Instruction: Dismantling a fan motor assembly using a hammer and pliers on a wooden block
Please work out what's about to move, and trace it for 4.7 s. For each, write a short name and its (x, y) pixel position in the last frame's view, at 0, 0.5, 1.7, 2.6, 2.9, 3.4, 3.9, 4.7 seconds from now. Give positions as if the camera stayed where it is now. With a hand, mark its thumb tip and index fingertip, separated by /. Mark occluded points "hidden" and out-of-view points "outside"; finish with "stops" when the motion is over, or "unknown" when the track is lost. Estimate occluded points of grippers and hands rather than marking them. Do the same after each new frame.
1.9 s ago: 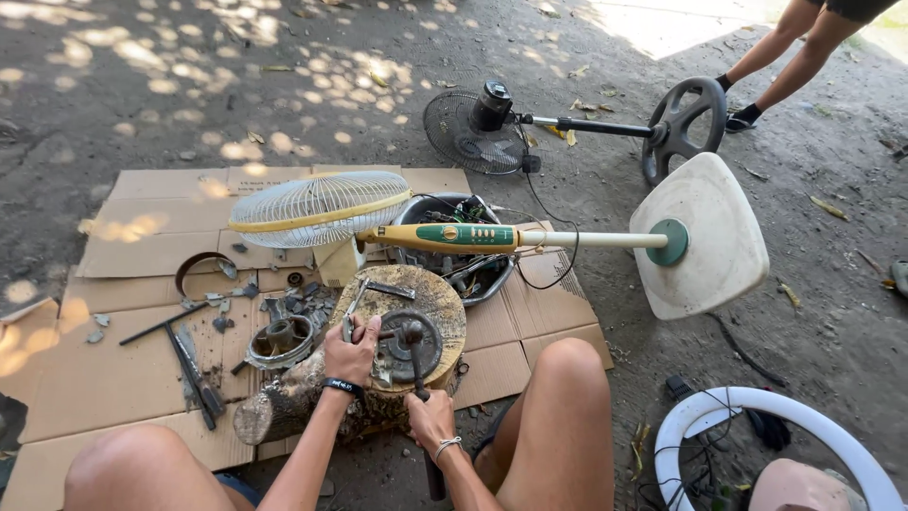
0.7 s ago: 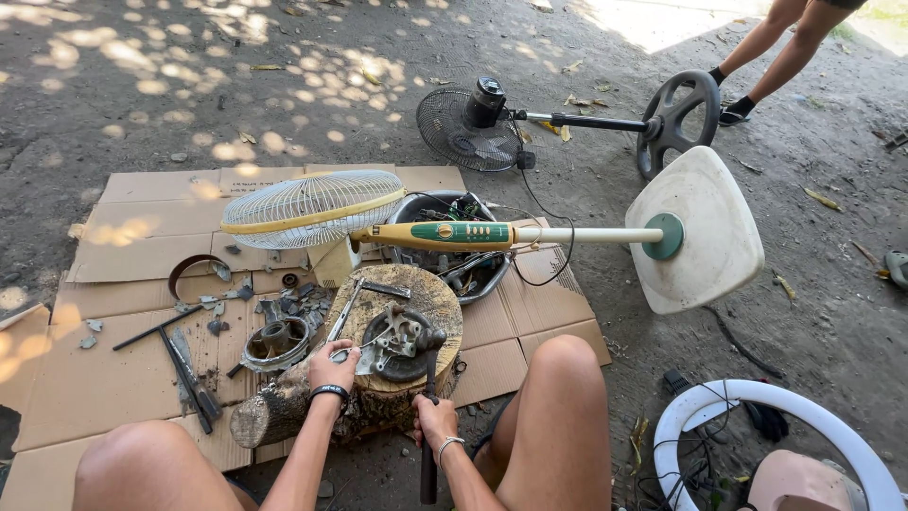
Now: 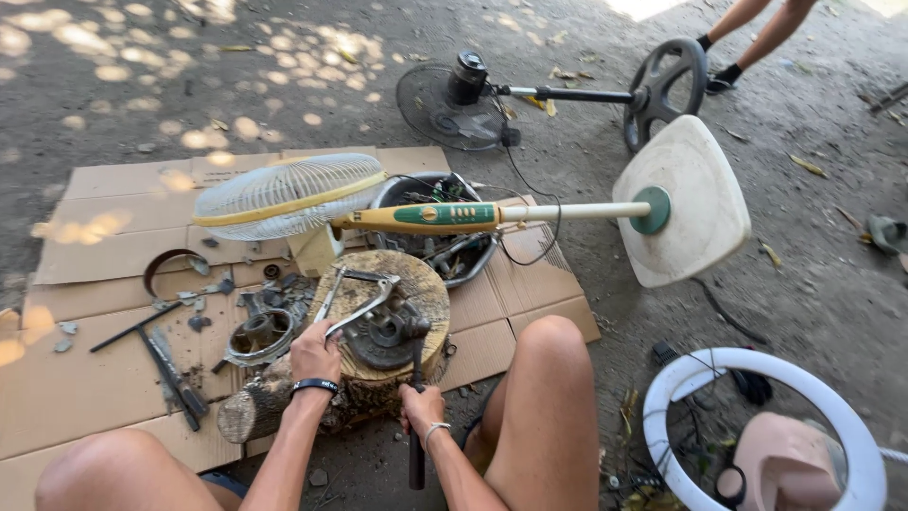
silver metal bracket: (363, 305) (369, 315) (360, 323) (363, 331) (368, 327) (373, 317) (374, 318) (380, 321)
left hand: (331, 337)/(338, 321) (349, 335)/(344, 340) (355, 371)/(334, 348) (365, 372)/(345, 341) (362, 369)/(343, 340) (372, 375)/(369, 334) (360, 379)/(370, 334) (374, 377)/(373, 336)

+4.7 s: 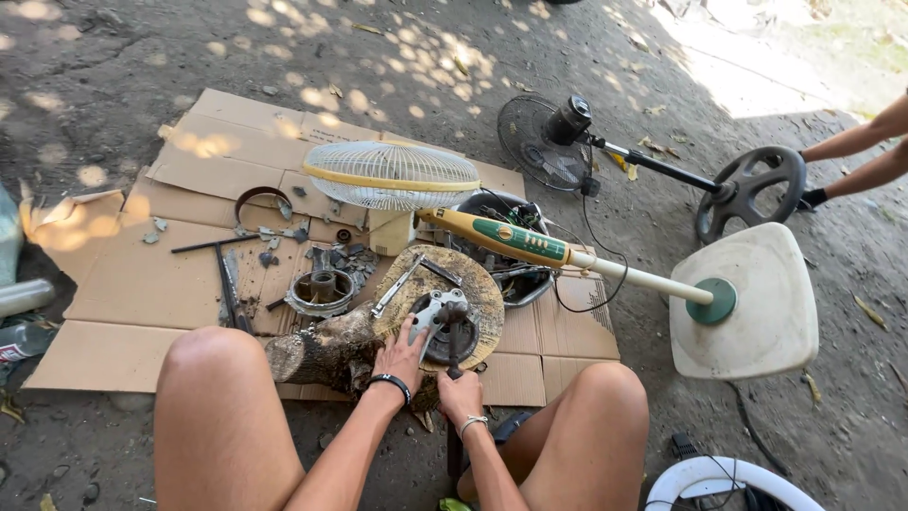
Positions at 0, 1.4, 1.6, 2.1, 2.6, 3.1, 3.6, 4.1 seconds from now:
ball-peen hammer: (454, 378) (457, 357) (476, 319) (454, 377) (453, 361) (451, 366) (464, 353) (458, 367)
left hand: (410, 363)/(420, 325) (413, 362)/(425, 330) (416, 356)/(424, 338) (415, 362)/(421, 342) (412, 372)/(421, 333) (416, 369)/(419, 335) (414, 398)/(424, 338) (405, 392)/(421, 337)
right hand: (443, 375)/(443, 390) (443, 357)/(442, 366) (457, 317)/(455, 344) (439, 375)/(443, 394) (441, 364)/(443, 367) (442, 370)/(449, 376) (449, 355)/(449, 366) (443, 381)/(449, 394)

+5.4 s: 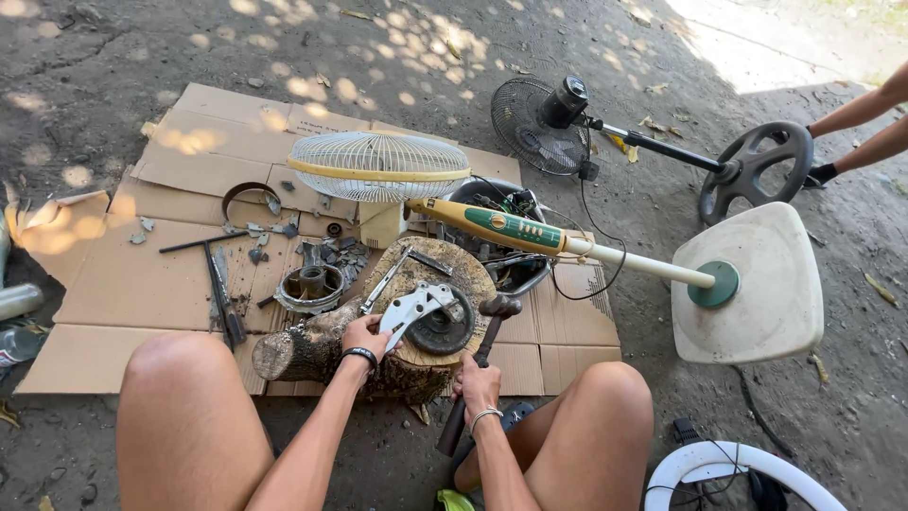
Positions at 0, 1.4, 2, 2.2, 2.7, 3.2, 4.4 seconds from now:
ball-peen hammer: (478, 363) (471, 364) (461, 366) stops
locking pliers clamping a metal punch: (386, 278) (386, 278) (339, 244) (338, 263) (382, 303) (387, 299) (394, 299)
left hand: (386, 336)/(383, 321) (381, 297)/(370, 280) (343, 287)/(343, 277) (356, 289)/(346, 297) (376, 331)/(362, 329) (394, 324)/(372, 322) (399, 320)/(374, 323)
right hand: (463, 356)/(461, 370) (458, 363)/(455, 376) (452, 358)/(450, 374) (448, 356)/(442, 370) stops

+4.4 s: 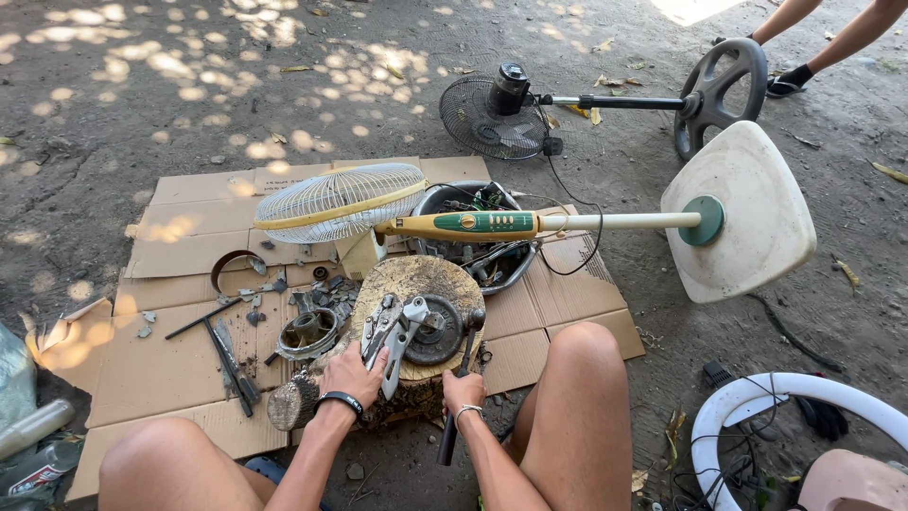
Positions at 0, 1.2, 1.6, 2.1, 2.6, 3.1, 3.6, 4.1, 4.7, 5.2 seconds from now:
ball-peen hammer: (461, 375) (442, 374) (448, 326) (438, 376) (438, 370) (453, 302) (448, 375) (457, 314) (441, 376) (455, 373)
locking pliers clamping a metal punch: (377, 331) (386, 347) (387, 335) (388, 349) (389, 338) stops
left hand: (385, 350)/(365, 359) (367, 361)/(367, 366) (372, 367)/(368, 370) (369, 369)/(368, 373) (372, 367)/(369, 372) (373, 370)/(368, 372) (373, 364)/(369, 368) stops
right hand: (447, 375)/(447, 387) (427, 385)/(435, 376) (425, 350)/(435, 368) (426, 389)/(435, 406) (423, 384)/(432, 399) (418, 329)/(431, 348) (435, 384)/(446, 404) (430, 341)/(441, 356) (433, 392)/(443, 409) (441, 383)/(450, 398)

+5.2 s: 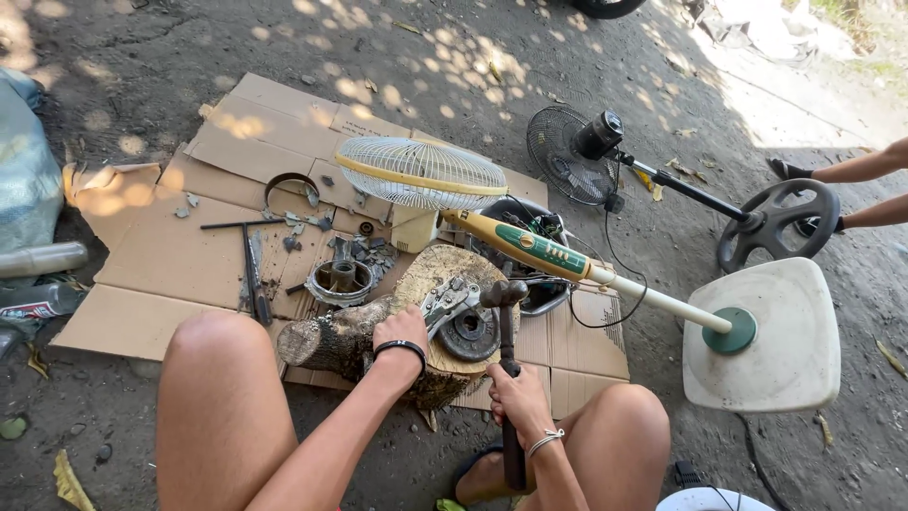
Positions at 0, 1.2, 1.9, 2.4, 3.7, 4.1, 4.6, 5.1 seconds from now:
ball-peen hammer: (508, 363) (503, 363) (494, 372) (493, 374) (489, 369) (489, 366) (488, 370) (487, 374)
locking pliers clamping a metal punch: (438, 302) (434, 312) (440, 275) (441, 290) (410, 301) (414, 302) (407, 323) (419, 301)
left hand: (412, 321)/(404, 324) (409, 331)/(403, 338) (425, 311)/(418, 305) (423, 331)/(414, 317) (416, 326)/(410, 333) (430, 338)/(417, 335) (433, 359)/(418, 358) (429, 327)/(418, 337)
right hand: (490, 366)/(496, 383) (487, 363)/(492, 384) (479, 373)/(479, 378) (480, 374)/(479, 384) (474, 365)/(473, 372) (472, 363)/(471, 370) (478, 361)/(474, 369) (482, 359)/(479, 368)

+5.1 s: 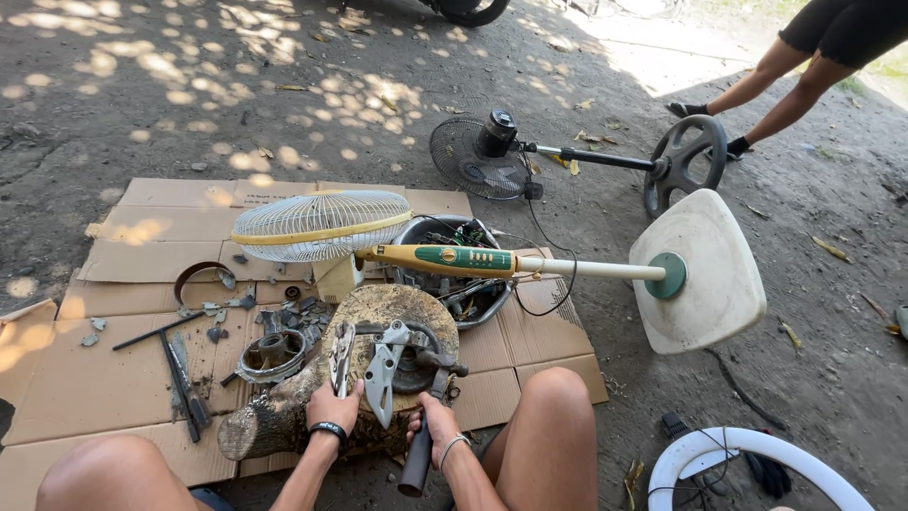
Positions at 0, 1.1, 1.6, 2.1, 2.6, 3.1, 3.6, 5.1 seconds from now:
ball-peen hammer: (430, 412) (433, 412) (434, 414) (436, 414) (435, 411) (435, 411) (437, 411) (447, 372)
locking pliers clamping a metal punch: (340, 361) (358, 354) (360, 355) (358, 355) (365, 352) (366, 353) (368, 353) (372, 360)
left hand: (358, 384)/(351, 397) (365, 377)/(349, 394) (367, 375)/(346, 393) (365, 373)/(352, 396) (373, 368)/(354, 383) (373, 377)/(350, 382) (381, 368)/(355, 383) (382, 380)/(364, 386)
right hand: (421, 398)/(419, 409) (422, 402)/(420, 412) (420, 406)/(419, 414) (421, 405)/(420, 414) (421, 404)/(419, 414) (422, 404)/(420, 415) (421, 405)/(421, 413) (427, 382)/(435, 367)

